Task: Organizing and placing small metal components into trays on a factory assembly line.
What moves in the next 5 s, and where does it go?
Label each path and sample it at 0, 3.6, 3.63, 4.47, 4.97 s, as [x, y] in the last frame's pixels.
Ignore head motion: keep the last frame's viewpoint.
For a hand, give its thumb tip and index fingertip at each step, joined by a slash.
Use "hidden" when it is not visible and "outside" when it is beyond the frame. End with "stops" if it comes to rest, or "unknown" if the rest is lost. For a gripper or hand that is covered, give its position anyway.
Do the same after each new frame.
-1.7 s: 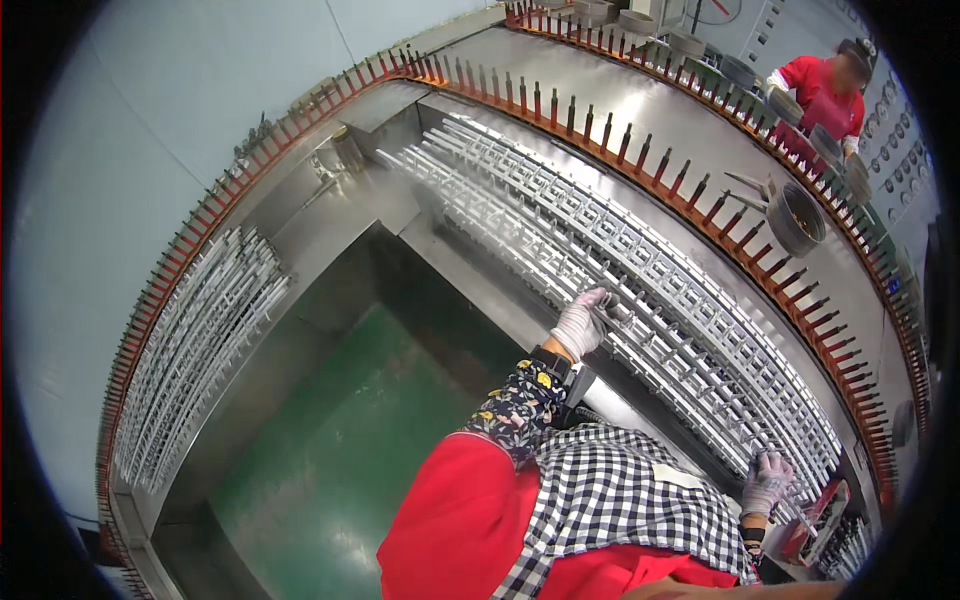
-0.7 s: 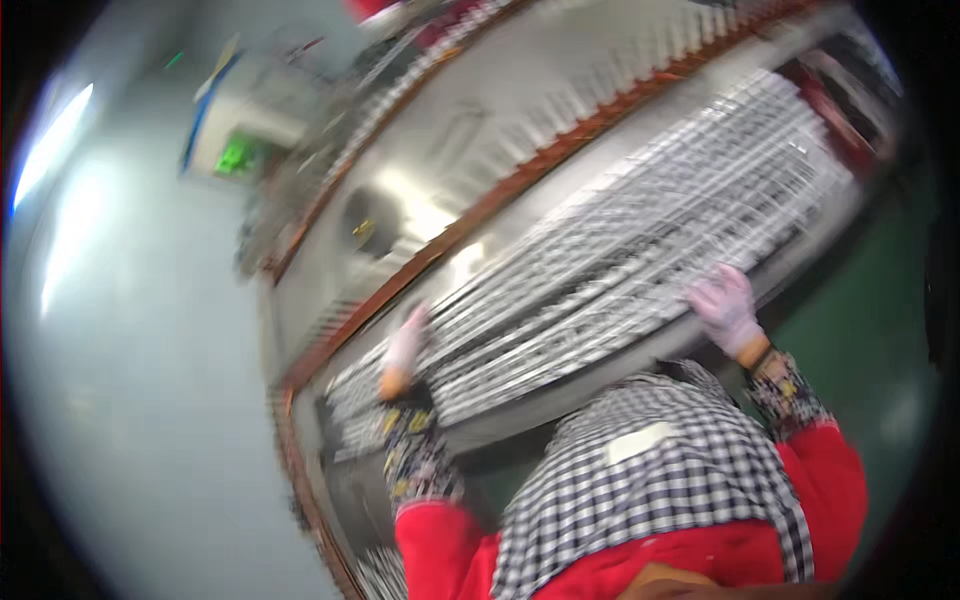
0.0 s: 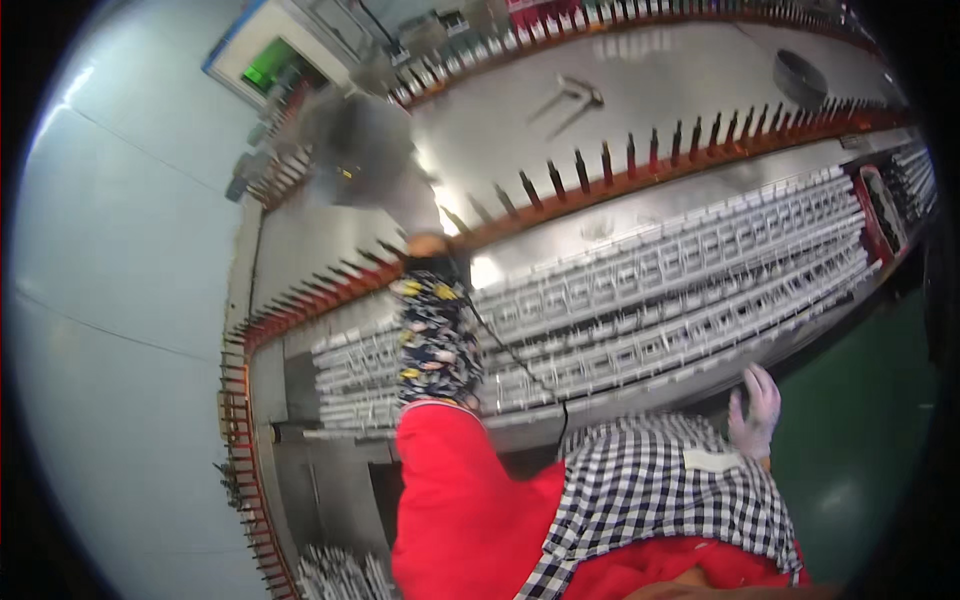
gray wheel rim with gold spokes: [360, 147] [288, 407] stops
gray wheel rim with gold spokes: [799, 78] [392, 414] [402, 411] [375, 433] [381, 400]
beige wheel rim with gold spokes: hidden [829, 51] [829, 51] [784, 86] [861, 52]
left hand: [415, 163]/[415, 164] [429, 437]/[408, 422] [439, 438]/[420, 425] [416, 473]/[413, 469] [422, 448]/[412, 437]
right hand: [743, 397]/[751, 374] [626, 381]/[636, 341] [664, 351]/[674, 313] [773, 143]/[773, 139] [830, 50]/[822, 50]

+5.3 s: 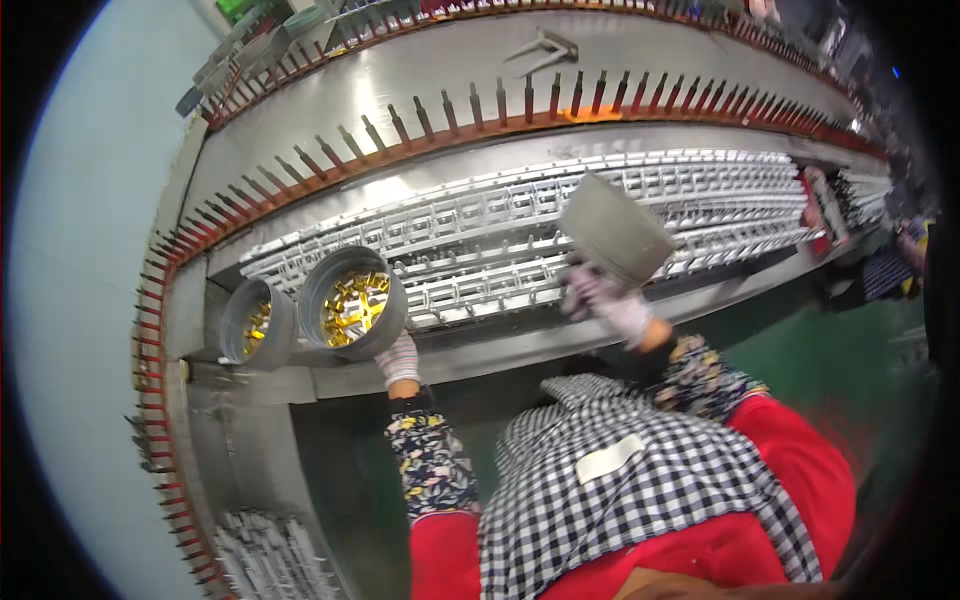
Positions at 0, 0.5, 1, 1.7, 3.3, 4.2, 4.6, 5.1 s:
gray wheel rim with gold spokes: [353, 303] [364, 282] [354, 277] hidden hidden hidden hidden hidden
beige wheel rim with gold spokes: [617, 229] [481, 264] [336, 185] stops
beige wheel rim with gold spokes: hidden hidden outside outside outside [420, 226] [433, 181] [506, 122]
left hand: [397, 322]/[392, 319] [417, 286]/[404, 276] [398, 291]/[399, 292] [743, 145]/[733, 119] [783, 92]/[751, 79] [469, 287]/[448, 272] [466, 259]/[447, 257] [512, 244]/[490, 244]
right hand: [574, 274]/[564, 270] [517, 283]/[506, 268] [620, 320]/[605, 305] [804, 232]/[791, 226] outside [816, 88]/[789, 65] outside outside

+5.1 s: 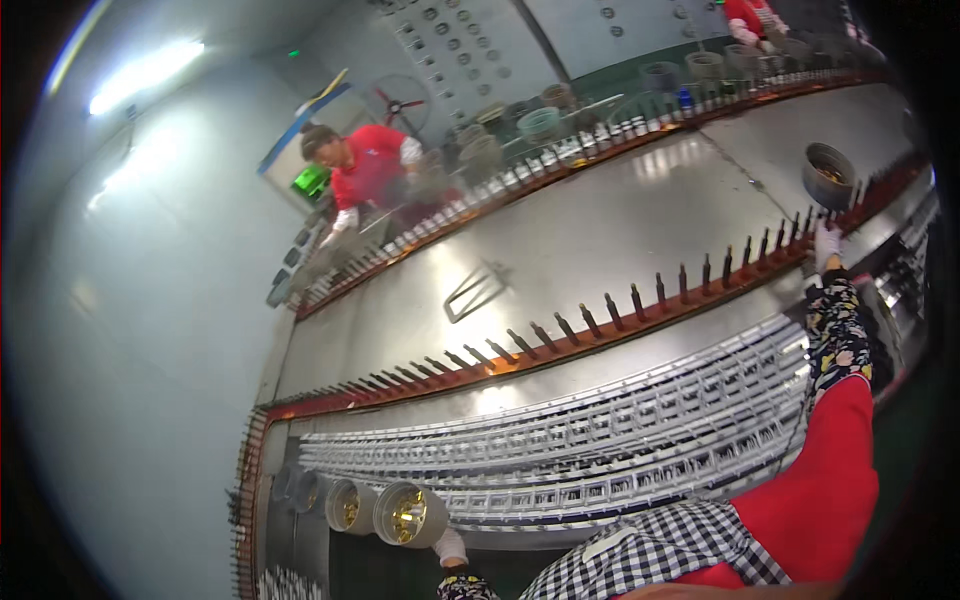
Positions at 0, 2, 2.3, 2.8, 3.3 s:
beige wheel rim with gold spokes: [410, 514] [428, 517] [423, 521] [409, 585] [409, 585]
gray wheel rim with gold spokes: [828, 174] [562, 483] [556, 481] [488, 523] [460, 573]
left hand: [451, 531]/[446, 525] [498, 503]/[495, 488] [496, 527]/[488, 510] [535, 548]/[528, 548] [515, 567]/[507, 571]
right hand: [813, 219]/[821, 212] [597, 477]/[581, 466] [574, 546]/[579, 529] [887, 422]/[886, 409] [867, 220]/[862, 216]

